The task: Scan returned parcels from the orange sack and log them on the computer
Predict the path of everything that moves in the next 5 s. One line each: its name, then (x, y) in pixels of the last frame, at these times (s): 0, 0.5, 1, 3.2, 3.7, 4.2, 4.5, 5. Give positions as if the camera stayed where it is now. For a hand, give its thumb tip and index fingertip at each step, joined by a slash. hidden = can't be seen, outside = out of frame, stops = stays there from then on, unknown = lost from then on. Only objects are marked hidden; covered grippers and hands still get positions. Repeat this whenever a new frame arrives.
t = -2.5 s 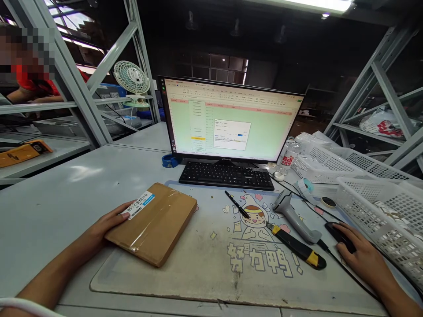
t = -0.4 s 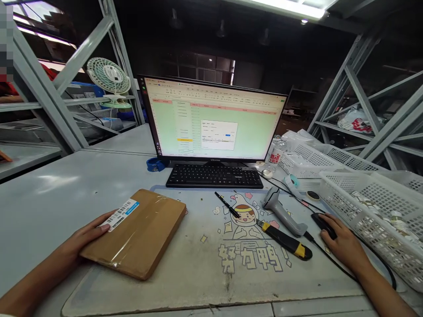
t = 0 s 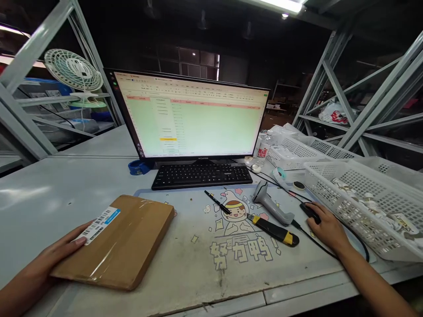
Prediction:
brown cardboard parcel: (119, 241) (118, 240) (124, 241) (129, 240) (128, 239) (125, 233) (125, 232) (155, 257)
black computer mouse: (310, 212) (311, 213) (311, 213) (309, 211) (305, 211) (302, 208) (309, 209) (312, 216)
left hand: (90, 229)/(93, 220) (91, 229)/(96, 219) (87, 231)/(102, 218) (87, 233)/(105, 217) (86, 235)/(107, 218) (84, 231)/(105, 217) (86, 235)/(105, 218) (122, 246)/(132, 206)
right hand: (311, 215)/(305, 202) (311, 215)/(306, 204) (308, 215)/(306, 205) (306, 214)/(305, 201) (303, 214)/(300, 202) (302, 213)/(300, 200) (311, 206)/(309, 195) unknown

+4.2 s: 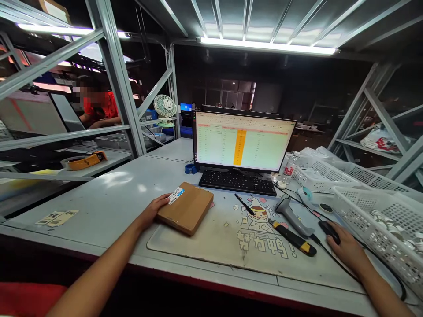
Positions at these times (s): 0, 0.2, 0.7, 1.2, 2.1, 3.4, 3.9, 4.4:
brown cardboard parcel: (186, 207) (186, 206) (209, 218) (218, 223) (220, 245) (199, 230) stops
black computer mouse: (329, 232) (333, 231) (337, 237) stops
gray barcode scanner: (292, 217) (292, 217) (292, 217) (292, 217) (298, 205) (290, 212) (292, 215) (295, 218)
left hand: (172, 197)/(176, 195) (173, 199)/(176, 195) (200, 201)/(198, 187) (216, 232)/(216, 217) (215, 279)/(216, 252) (190, 211)/(187, 200) (192, 211)/(189, 206) (190, 210)/(189, 206)
right hand: (327, 235)/(327, 222) (333, 224)/(333, 216) unknown

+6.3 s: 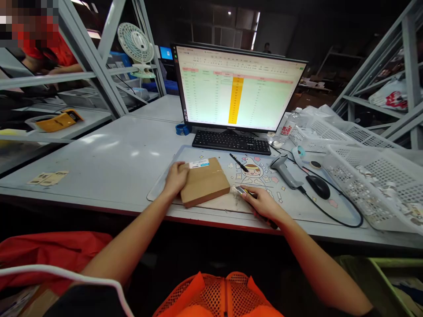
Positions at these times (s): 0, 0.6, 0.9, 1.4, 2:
brown cardboard parcel: (204, 181) (192, 185) (210, 185) stops
black and yellow utility knife: (258, 207) (269, 205) (259, 195) (252, 192) (255, 192)
left hand: (189, 166)/(185, 161) (203, 214)/(201, 207) (208, 199)/(204, 178) (208, 205)/(196, 176) (208, 203)/(195, 176)
right hand: (244, 193)/(240, 186) (254, 186)/(251, 181) (245, 182)/(242, 177) (237, 180)/(235, 175) (240, 181)/(237, 175)

